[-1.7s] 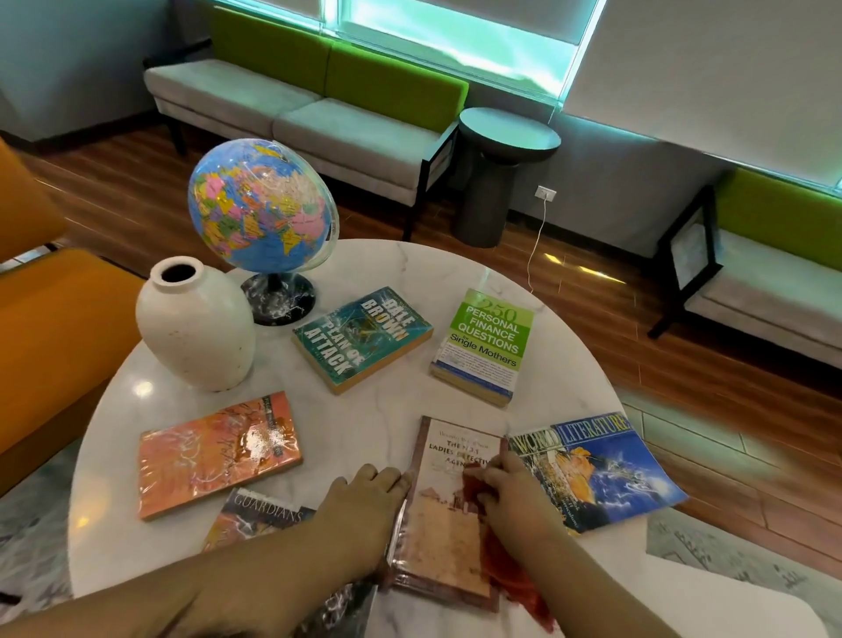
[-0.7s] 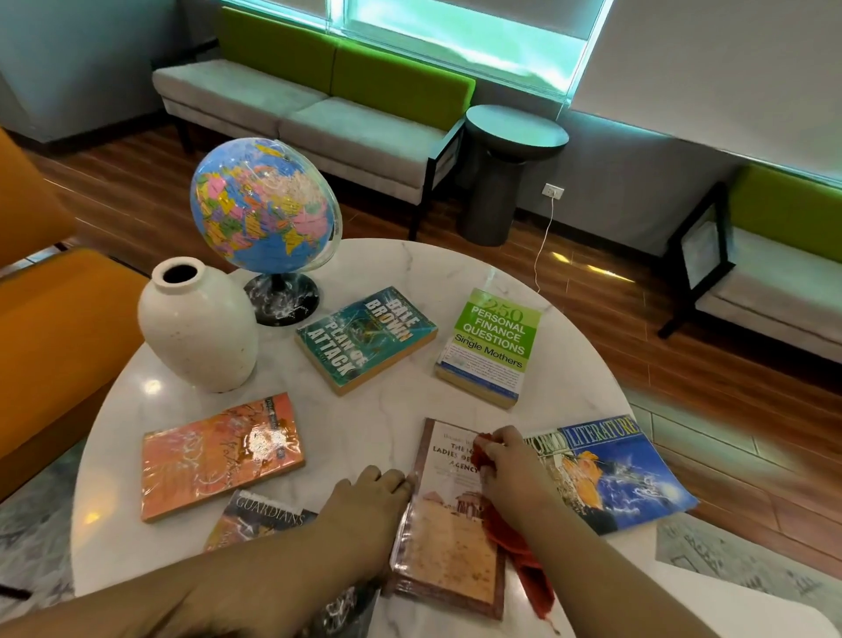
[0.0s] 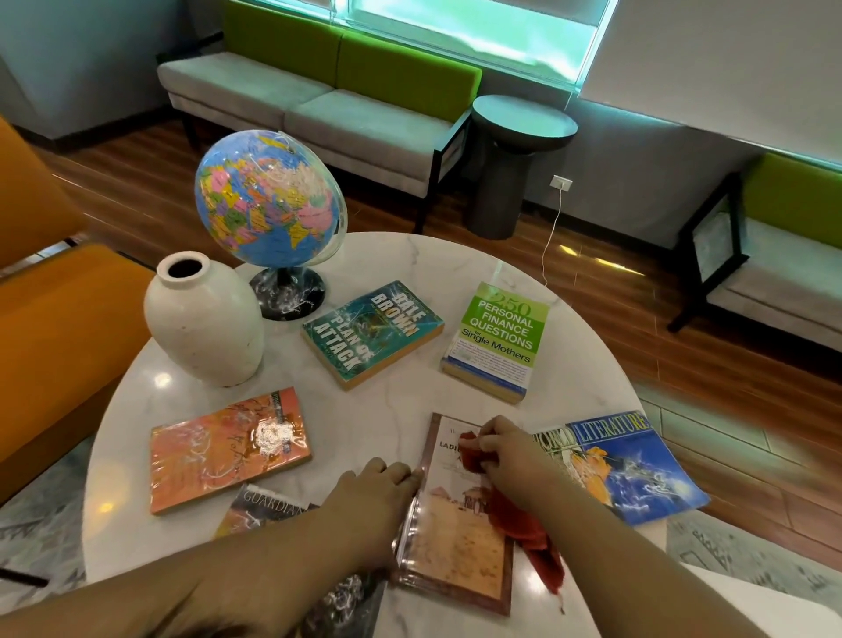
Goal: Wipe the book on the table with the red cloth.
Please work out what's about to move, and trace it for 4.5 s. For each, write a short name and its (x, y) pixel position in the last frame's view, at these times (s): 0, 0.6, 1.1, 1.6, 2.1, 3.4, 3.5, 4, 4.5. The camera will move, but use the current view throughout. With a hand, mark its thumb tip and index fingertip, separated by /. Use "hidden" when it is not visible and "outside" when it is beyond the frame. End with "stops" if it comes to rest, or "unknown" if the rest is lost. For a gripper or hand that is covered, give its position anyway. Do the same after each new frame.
red cloth: (518, 524) (507, 542) (507, 535) (530, 534) (529, 547) (462, 577) (529, 608) (505, 533) (467, 510)
left hand: (411, 559)/(430, 457) (415, 556)/(427, 457) (407, 559)/(425, 459) (404, 549)/(412, 453) (403, 545)/(409, 448) (404, 552)/(425, 453) stops
right hand: (483, 455)/(463, 441) (467, 472)/(447, 458) (483, 466)/(463, 442) (420, 503)/(404, 480) (418, 559)/(390, 529) (461, 605)/(449, 576) (486, 524)/(472, 512) (476, 451)/(468, 424) (425, 448)/(411, 431)

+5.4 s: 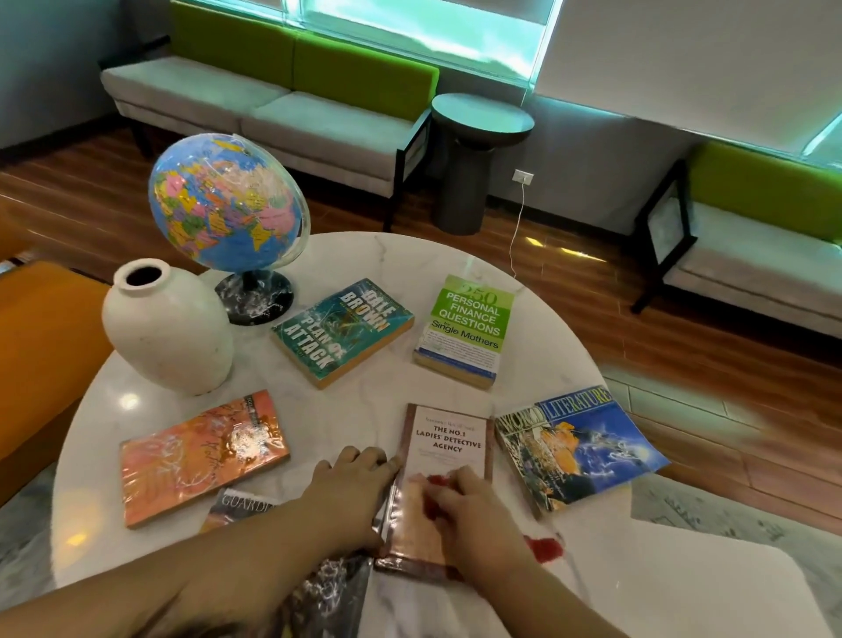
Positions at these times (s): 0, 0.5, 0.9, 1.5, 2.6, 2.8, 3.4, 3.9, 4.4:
red cloth: (541, 547) (547, 610) (526, 611) (531, 600) (503, 442) (496, 427) (498, 436) (501, 441) (629, 474)
brown Ladies' Detective Agency book: (438, 488) (442, 493) (441, 491) (446, 486) (467, 334) (467, 318) stops
left hand: (389, 538)/(404, 446) (402, 540)/(404, 447) (404, 487)/(396, 480) (413, 495)/(409, 482) (425, 359)/(440, 337) (422, 325)/(428, 322) (443, 339)/(450, 327) (436, 346)/(444, 326) (481, 394)/(491, 382)
right hand: (428, 508)/(416, 477) (491, 521)/(498, 538) (483, 530)/(487, 531) (485, 522)/(491, 530) (492, 381)/(496, 362) (485, 360)/(491, 347) (477, 369)/(491, 347) (481, 375)/(498, 353) (612, 426)/(612, 424)

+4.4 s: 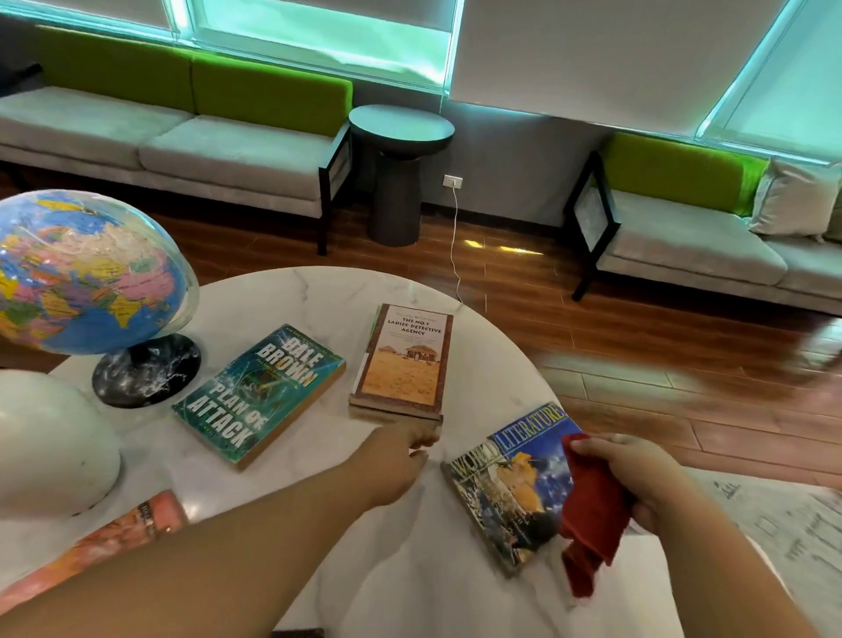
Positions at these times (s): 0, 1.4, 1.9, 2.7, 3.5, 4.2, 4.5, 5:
red cloth: (593, 510) (538, 619) (541, 615) (538, 591) (541, 587) (502, 612) outside outside
blue World Literature book: (526, 481) (440, 532) stops
left hand: (426, 448)/(437, 429) (389, 602)/(352, 479) stops
right hand: (568, 459)/(568, 455) (512, 538)/(510, 543) (504, 531)/(505, 541) (481, 511)/(479, 506) (495, 507)/(495, 502) (478, 531)/(473, 504) (465, 572)/(460, 555) (467, 543)/(470, 529)

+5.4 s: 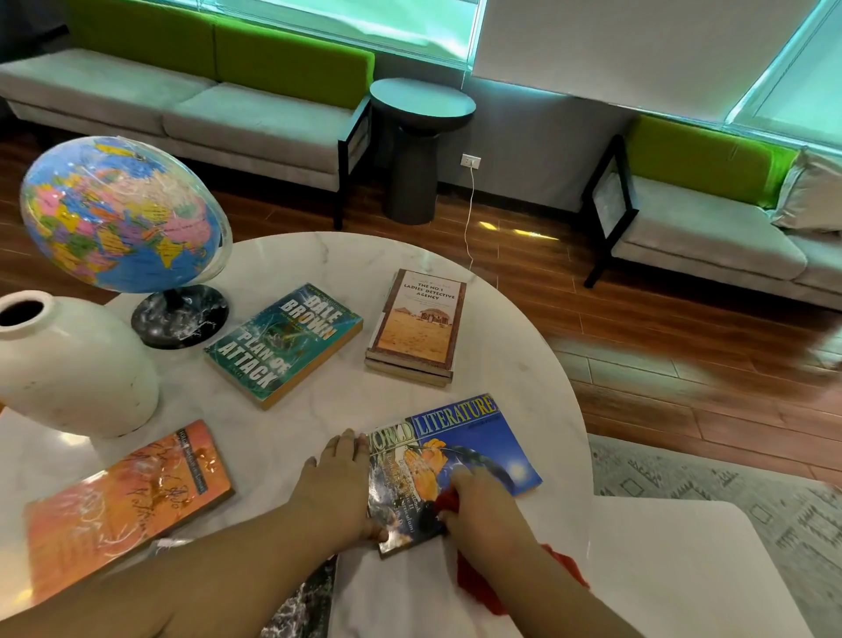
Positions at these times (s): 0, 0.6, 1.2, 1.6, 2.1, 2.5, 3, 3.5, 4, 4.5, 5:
red cloth: (476, 574) (477, 569) (460, 565) (482, 558) (495, 532) (479, 544) (479, 545) (471, 547) (458, 536) (470, 542) (449, 560)
right hand: (447, 497)/(446, 481) (446, 496)/(440, 483) (437, 484)/(429, 474) (465, 482)/(458, 479) (479, 455)/(470, 448) (450, 476)/(436, 462) (451, 472)/(438, 455) (427, 474)/(423, 466) (405, 457)/(406, 451) (416, 475)/(409, 469) (408, 489)/(395, 464)

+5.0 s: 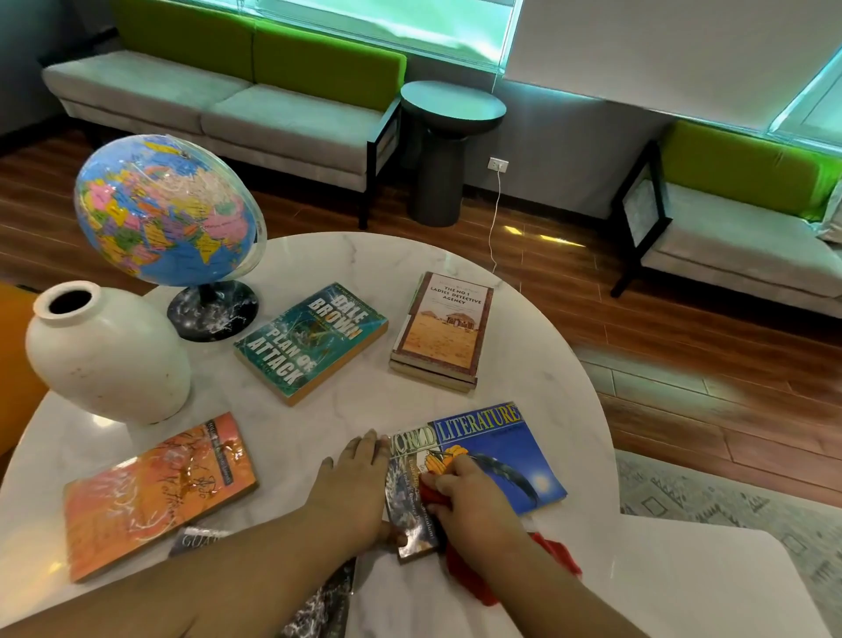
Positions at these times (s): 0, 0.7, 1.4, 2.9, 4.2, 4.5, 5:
red cloth: (468, 570) (538, 551) (513, 580) (443, 566) (496, 556) (458, 598) (462, 555)
right hand: (429, 494)/(416, 468) (404, 512)/(388, 492) (488, 492)/(484, 484) (392, 478)/(387, 462) (469, 459)/(466, 444) (393, 524)/(379, 501) (435, 461)/(421, 435)

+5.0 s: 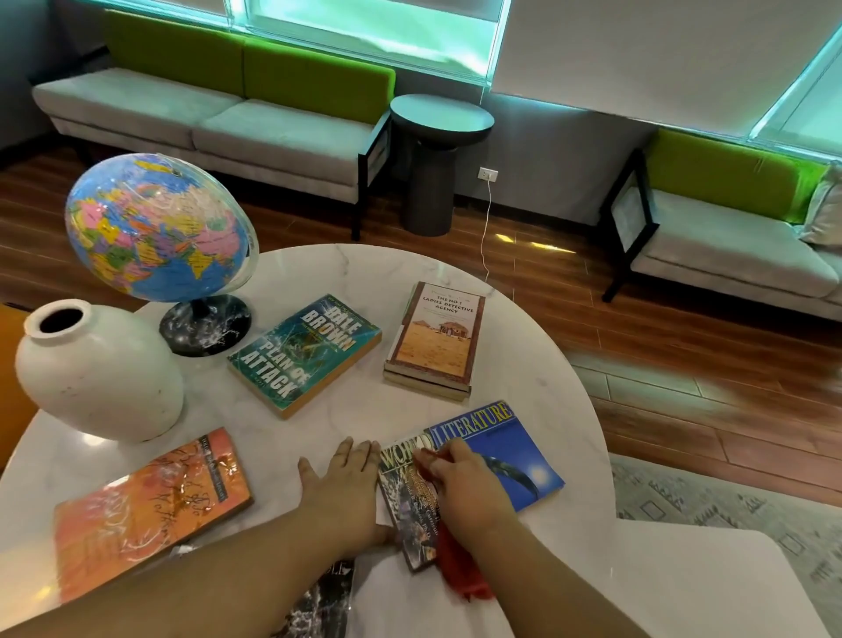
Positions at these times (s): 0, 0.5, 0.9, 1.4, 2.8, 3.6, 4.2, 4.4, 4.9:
red cloth: (459, 566) (497, 599) (526, 590) (552, 578) outside (492, 483) (487, 447) (486, 447) (428, 558)
blue World Literature book: (464, 481) (464, 480) (467, 481) (466, 480) (479, 490) (439, 351) (442, 314) (441, 313) (439, 320)
left hand: (405, 530)/(374, 434) (398, 492)/(375, 430) (416, 503)/(380, 442) (413, 505)/(386, 439) (411, 443)/(408, 438) (376, 399)/(389, 388) (389, 367)/(403, 344) (386, 371)/(394, 336) (281, 481)/(287, 489)
right hand: (430, 471)/(416, 445) (472, 502)/(459, 468) (502, 489)/(508, 485) (545, 484)/(545, 479) (465, 551)/(473, 591) (477, 410)/(476, 389) (473, 378)/(480, 361) (477, 377)/(481, 362) (399, 516)/(402, 516)

